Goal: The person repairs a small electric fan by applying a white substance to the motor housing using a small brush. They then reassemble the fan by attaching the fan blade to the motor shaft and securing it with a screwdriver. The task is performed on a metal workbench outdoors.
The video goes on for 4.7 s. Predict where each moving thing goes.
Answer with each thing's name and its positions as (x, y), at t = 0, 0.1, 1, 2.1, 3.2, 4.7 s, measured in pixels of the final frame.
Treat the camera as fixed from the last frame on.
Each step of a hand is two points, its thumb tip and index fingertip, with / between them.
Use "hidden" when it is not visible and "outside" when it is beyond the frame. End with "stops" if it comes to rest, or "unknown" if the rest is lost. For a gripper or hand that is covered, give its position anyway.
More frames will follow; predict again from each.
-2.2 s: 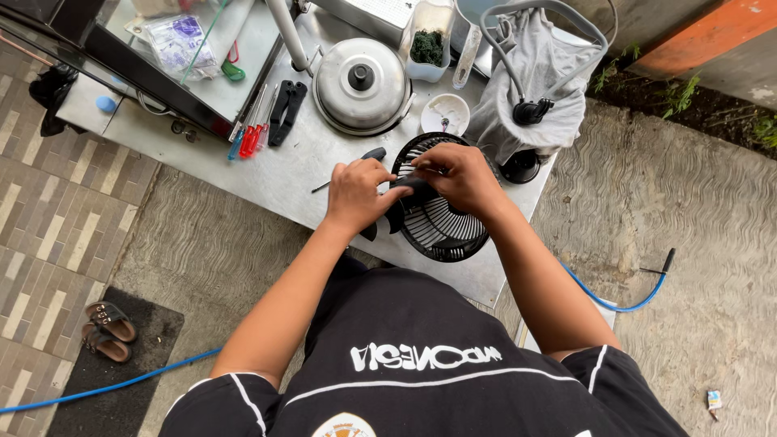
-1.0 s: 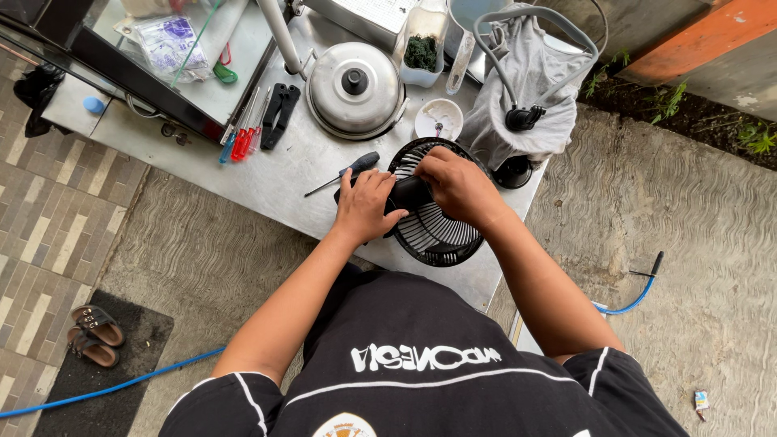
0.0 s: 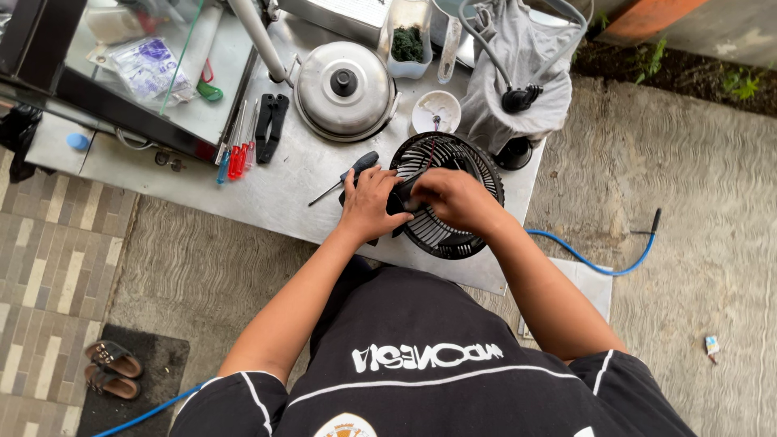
small toothbrush: (413, 194) (415, 195) (431, 204) (435, 215) (444, 184) (423, 199)
black motor housing: (404, 197) (408, 197) (406, 194) (412, 194) (405, 176) (409, 176)
left hand: (410, 219)/(399, 181) (409, 221)/(399, 180) (380, 210)/(414, 180) (409, 218)/(420, 152) (399, 194)/(410, 147) (401, 198)/(413, 141)
right hand: (423, 198)/(418, 193) (425, 186)/(419, 179) (437, 222)/(435, 211) (439, 227)/(441, 223) (446, 204)/(450, 198) (431, 208)/(433, 206)

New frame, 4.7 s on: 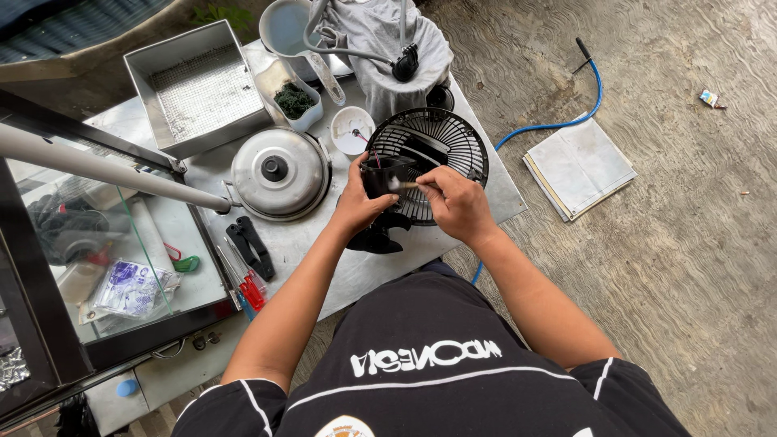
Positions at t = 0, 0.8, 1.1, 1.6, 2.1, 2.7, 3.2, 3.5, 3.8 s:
small toothbrush: (412, 185) (404, 191) (399, 204) (408, 196) (417, 188) (417, 194) (407, 202) (414, 193) (406, 191)
left hand: (395, 199)/(364, 151) (378, 173)/(365, 156) stops
right hand: (424, 185)/(423, 182) (422, 193)/(415, 191) (414, 204)/(411, 203) (423, 195)/(421, 191) (430, 186)/(430, 186) (430, 191)/(430, 191) (418, 206)/(417, 204) (427, 199)/(426, 198) (422, 197)/(419, 194)

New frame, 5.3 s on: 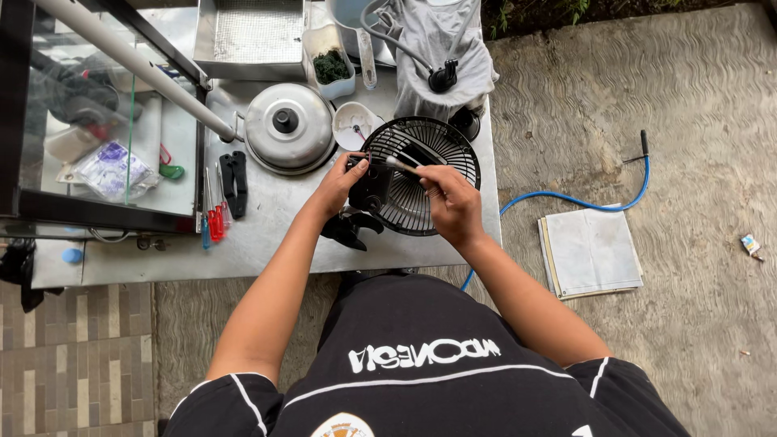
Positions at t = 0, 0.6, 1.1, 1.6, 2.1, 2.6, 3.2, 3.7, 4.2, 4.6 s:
small toothbrush: (408, 168) (408, 187) (400, 188) (399, 203) (410, 177) (412, 176) (415, 175) (420, 179) (433, 153) (426, 164)
black motor housing: (369, 183) (368, 187) (362, 185) (361, 185) (364, 184) (363, 184) (364, 185) (368, 189) (386, 188) (390, 186)
left hand: (365, 163)/(367, 159) (358, 163)/(363, 162) (344, 156)/(352, 153) (338, 155)/(354, 154) (342, 155)/(357, 154) (339, 155)/(357, 155) (339, 157)/(357, 157) (346, 157)/(359, 153) (374, 166)/(367, 166) (385, 170)/(368, 178)
right hand: (427, 180)/(421, 170) (427, 192)/(421, 187) (426, 201)/(413, 194) (414, 204)/(408, 201) (427, 188)/(419, 183) (428, 185)/(421, 176) (429, 185)/(427, 182) (437, 184)/(435, 181) (451, 160)/(449, 159) (439, 168)/(436, 163)

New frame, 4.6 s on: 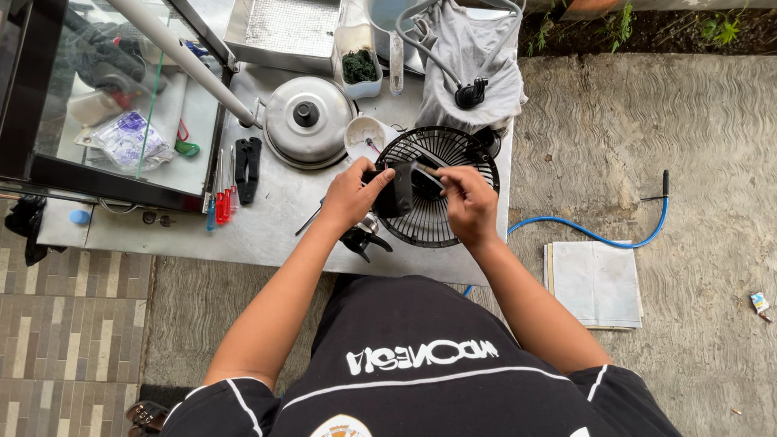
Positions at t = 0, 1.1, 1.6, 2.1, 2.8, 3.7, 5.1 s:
small toothbrush: (432, 175) (463, 189) (395, 209) (376, 221) (382, 212) (420, 212) (399, 216)
left hand: (391, 174)/(373, 179) (412, 195)/(405, 187) (418, 192)/(400, 180) (409, 182)/(406, 180) (412, 184)/(409, 182) stops
right hand: (445, 180)/(442, 175) (489, 191)/(485, 188) (416, 225)/(406, 215) (389, 230)/(387, 226) (394, 218)/(390, 214) (433, 212)/(435, 214) (410, 217)/(412, 218)

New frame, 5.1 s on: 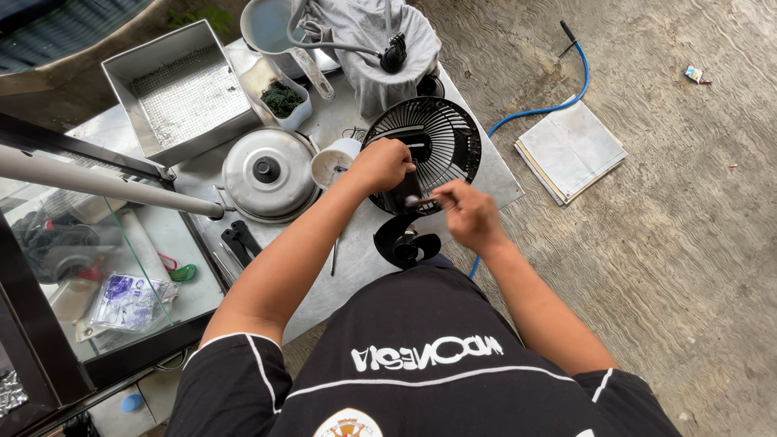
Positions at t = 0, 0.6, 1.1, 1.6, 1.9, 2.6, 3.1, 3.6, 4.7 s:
small toothbrush: (426, 199) (428, 182) (408, 198) (419, 184) (423, 184) (429, 186) (391, 200) (409, 214) (392, 224)
left hand: (412, 169)/(408, 168) (413, 172)/(408, 171) (400, 165)/(408, 171) (392, 168)/(407, 175) (387, 176)/(404, 178) (378, 182)/(398, 177) (372, 201)/(388, 191) (394, 207)/(391, 199) (399, 183)/(400, 188)
right hand: (436, 194)/(438, 194) (444, 179)/(444, 181) (426, 197)/(424, 199) (441, 185)/(438, 184) (446, 181)/(443, 183) (443, 176)/(443, 178) (410, 197)/(408, 197) (423, 207)/(423, 207) (401, 236)/(397, 226)

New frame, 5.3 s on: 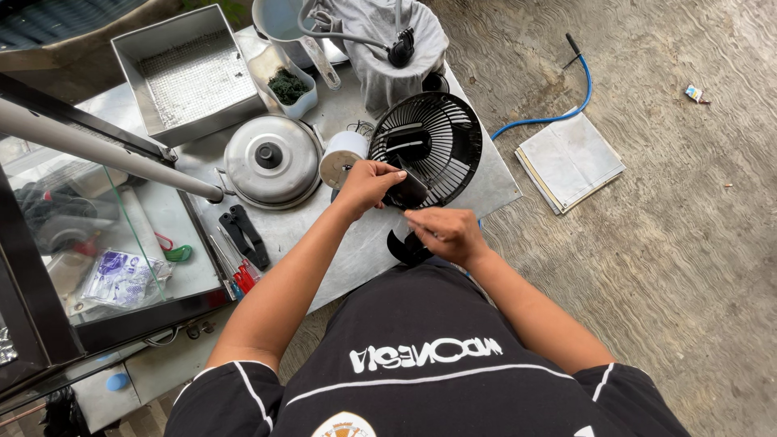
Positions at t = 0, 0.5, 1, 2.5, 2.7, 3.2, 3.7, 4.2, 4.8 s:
small toothbrush: (402, 212) (411, 217) (420, 219) (448, 189) (418, 213) (444, 173) (463, 154) (479, 154) (405, 131)
white cylindrical fan base: (344, 159) (344, 159) (344, 159) (344, 159) (344, 159) (344, 159) (344, 159) (344, 159) (364, 157)
left hand: (403, 173)/(404, 178) (403, 171)/(404, 177) (404, 172)/(406, 177) (405, 173)/(406, 177) (406, 173)/(406, 178) (379, 164)/(384, 155) (362, 185)/(362, 198) (358, 202)/(332, 187) (367, 197)/(337, 176)
right hand: (411, 223)/(408, 216) (420, 226)/(415, 219) (426, 225)/(423, 220) (456, 192)/(453, 188) (425, 216)/(422, 212) (455, 179)/(453, 172) (475, 156)/(476, 148) (494, 153)/(491, 144) (420, 130)/(416, 122)

